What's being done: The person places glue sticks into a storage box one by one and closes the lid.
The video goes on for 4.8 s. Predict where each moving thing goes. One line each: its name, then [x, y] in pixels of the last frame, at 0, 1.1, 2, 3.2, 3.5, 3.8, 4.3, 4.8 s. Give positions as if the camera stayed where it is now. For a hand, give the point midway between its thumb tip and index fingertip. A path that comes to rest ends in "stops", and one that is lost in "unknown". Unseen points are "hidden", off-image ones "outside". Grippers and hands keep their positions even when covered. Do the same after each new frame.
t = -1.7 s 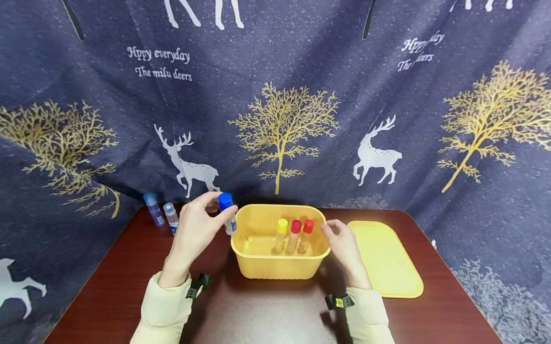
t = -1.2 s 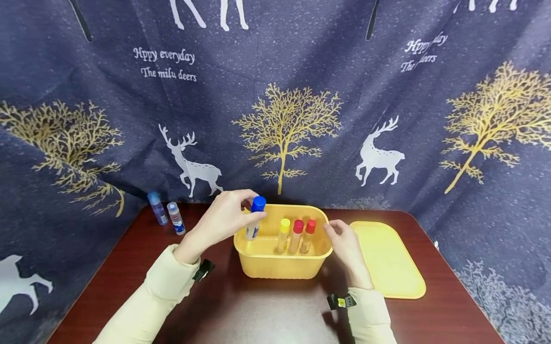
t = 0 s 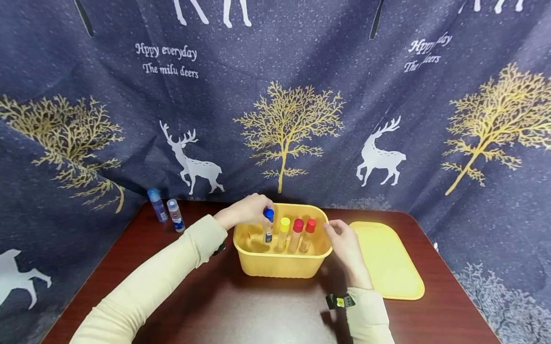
left hand: [271, 222] [273, 229] [277, 219] [196, 198] [181, 201] [174, 201] stops

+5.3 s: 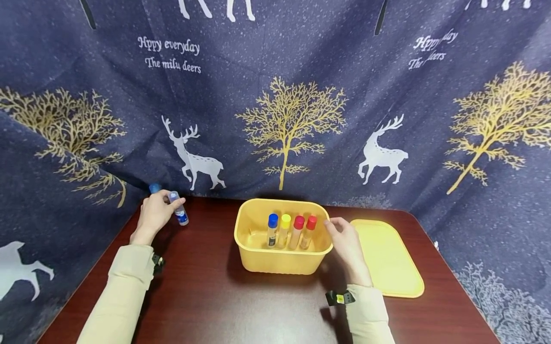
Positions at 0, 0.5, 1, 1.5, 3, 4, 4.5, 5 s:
glue stick with clear cap: [179, 208] [193, 198] [215, 193] [237, 200] [259, 224] [261, 229] stops
left hand: [176, 198] [190, 186] [215, 183] [243, 193] [261, 222] [262, 225] stops

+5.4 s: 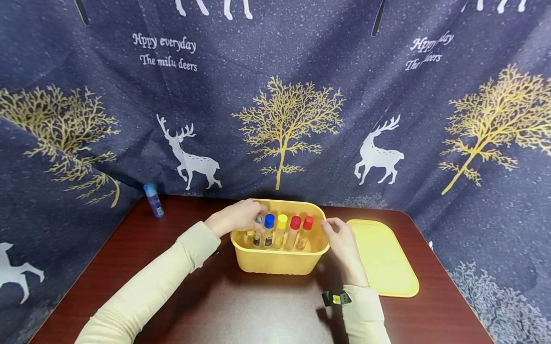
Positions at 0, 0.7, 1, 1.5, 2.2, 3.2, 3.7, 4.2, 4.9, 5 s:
light blue translucent glue stick: [154, 200] [154, 200] [154, 200] [154, 200] [154, 200] [154, 200] [153, 201] [159, 202] [186, 204] [191, 204]
left hand: [264, 227] [254, 205] [229, 196] [189, 188] [154, 184] [148, 190] [148, 191] [156, 191] [188, 195] [193, 195]

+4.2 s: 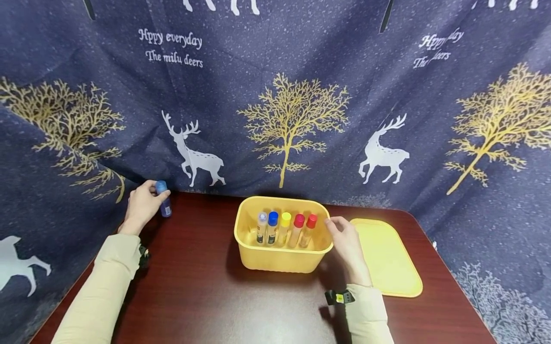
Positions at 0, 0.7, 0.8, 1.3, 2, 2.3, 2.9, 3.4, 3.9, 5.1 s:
light blue translucent glue stick: [164, 199] [191, 201] [196, 201] [220, 200] [248, 204] [253, 206] [252, 216] [253, 222] [253, 225] [253, 226]
left hand: [161, 187] [192, 192] [198, 192] [224, 193] [253, 198] [256, 200] [254, 214] [254, 219] stops

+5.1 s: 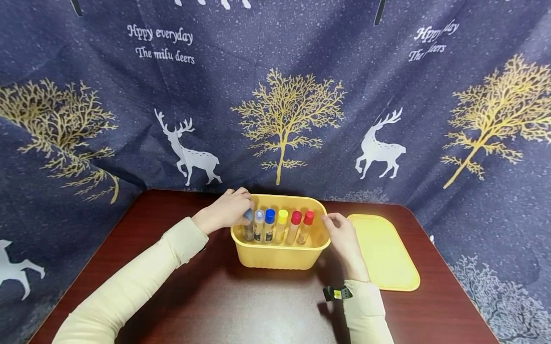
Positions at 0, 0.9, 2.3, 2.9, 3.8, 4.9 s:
left hand: [249, 220] [251, 220] [246, 204] [238, 199] [237, 211] [237, 212]
right hand: [323, 218] [322, 218] [322, 218] [322, 218] [322, 218] [355, 230]

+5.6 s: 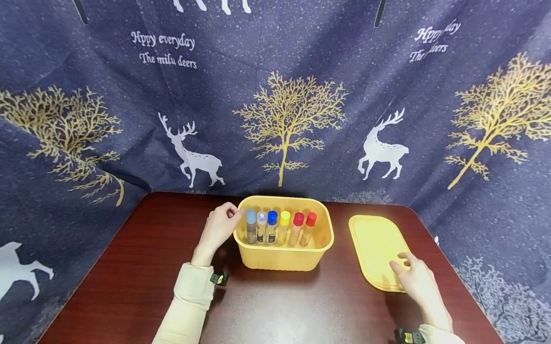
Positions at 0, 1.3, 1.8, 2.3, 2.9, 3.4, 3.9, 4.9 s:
yellow plastic lid: [384, 253] hidden [384, 253] [386, 251] [387, 245] [392, 237] [400, 219] [399, 196]

